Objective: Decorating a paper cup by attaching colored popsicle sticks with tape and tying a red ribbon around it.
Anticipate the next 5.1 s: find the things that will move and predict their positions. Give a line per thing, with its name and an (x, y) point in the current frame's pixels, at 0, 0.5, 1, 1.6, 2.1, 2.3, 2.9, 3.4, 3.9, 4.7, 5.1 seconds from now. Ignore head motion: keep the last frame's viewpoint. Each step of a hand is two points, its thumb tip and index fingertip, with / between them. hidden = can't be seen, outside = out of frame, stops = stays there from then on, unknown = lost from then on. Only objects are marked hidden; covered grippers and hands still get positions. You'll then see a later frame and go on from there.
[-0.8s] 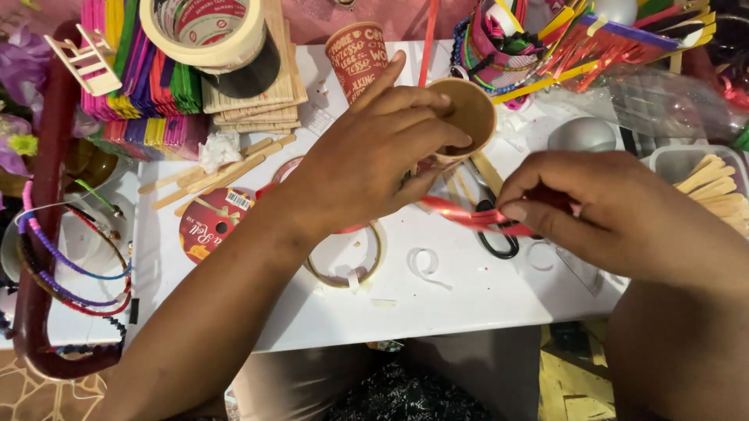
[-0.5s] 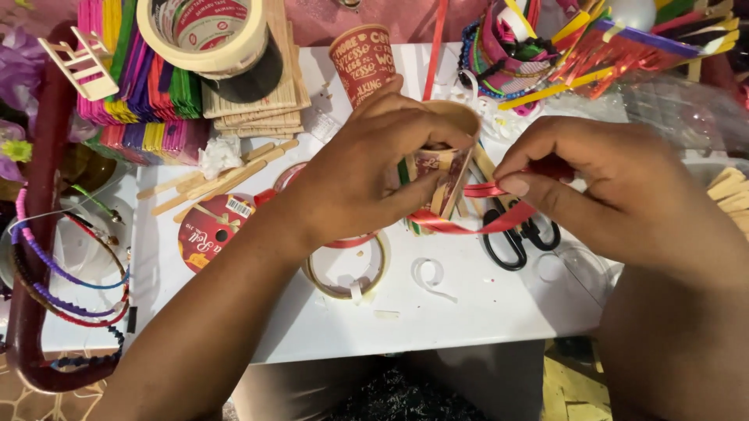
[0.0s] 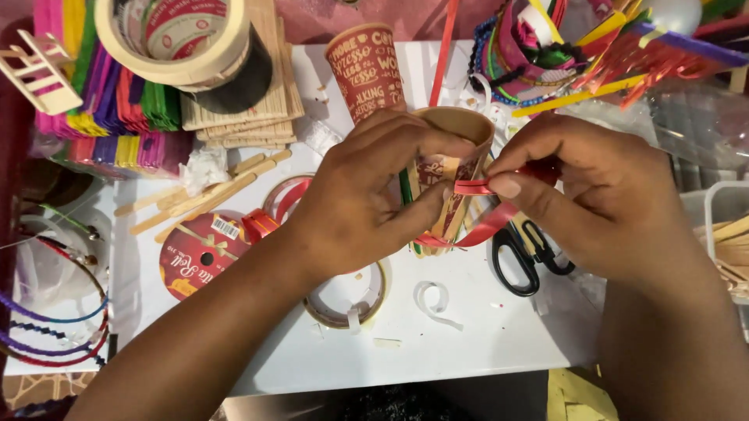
paper cup with popsicle sticks: (451, 175) (444, 204) (452, 209) (455, 213) (456, 214) (458, 215) (460, 216) (461, 215) (460, 224) (459, 212) (458, 210)
red satin ribbon: (485, 228) (493, 241) (497, 246) stops
left hand: (448, 182)/(468, 153) (452, 200)/(463, 157) (448, 202)/(470, 175) (448, 191)/(472, 177) (457, 196)/(471, 180) (454, 196)/(470, 182) (456, 195)/(468, 185) (450, 198)/(460, 188) (448, 215)/(472, 207) (455, 199)/(470, 184) (457, 214)/(473, 194)
right hand: (497, 180)/(499, 174) (502, 194)/(503, 183) (501, 193)/(502, 187) (493, 193)/(497, 190) (490, 193)/(493, 192) (489, 192)/(494, 193) (489, 198)/(492, 191) (489, 196)/(498, 179) (486, 205)/(480, 201) (496, 199)/(475, 172) (497, 201)/(481, 188)

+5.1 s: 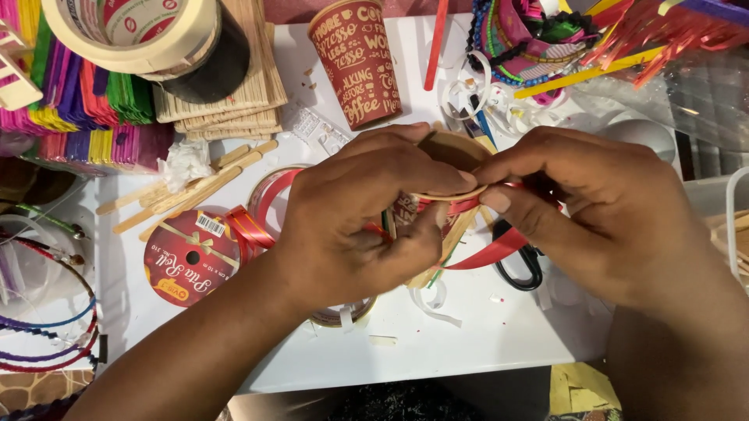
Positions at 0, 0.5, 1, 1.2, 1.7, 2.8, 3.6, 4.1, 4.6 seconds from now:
paper cup with popsicle sticks: (451, 206) (446, 199) (444, 198) (441, 201) (450, 203) (449, 205) (454, 198) (454, 209) (458, 193)
red satin ribbon: (491, 251) (488, 245) (495, 249) (495, 248) (494, 244) (496, 246) (505, 256) (506, 262) (495, 249)
left hand: (448, 211)/(465, 190) (452, 193)/(480, 157) (460, 207)/(465, 175) (457, 208)/(466, 166) (457, 187)/(467, 182) (455, 194)/(472, 166) (465, 223)/(457, 217) (448, 227)/(469, 226) (473, 213)/(463, 208)
right hand: (495, 193)/(477, 180) (488, 200)/(468, 161) (501, 192)/(479, 168) (499, 194)/(479, 175) (493, 204)/(489, 174) (496, 196)/(484, 165) (504, 210)/(514, 191) (504, 214)/(494, 193) (492, 211)/(477, 184)

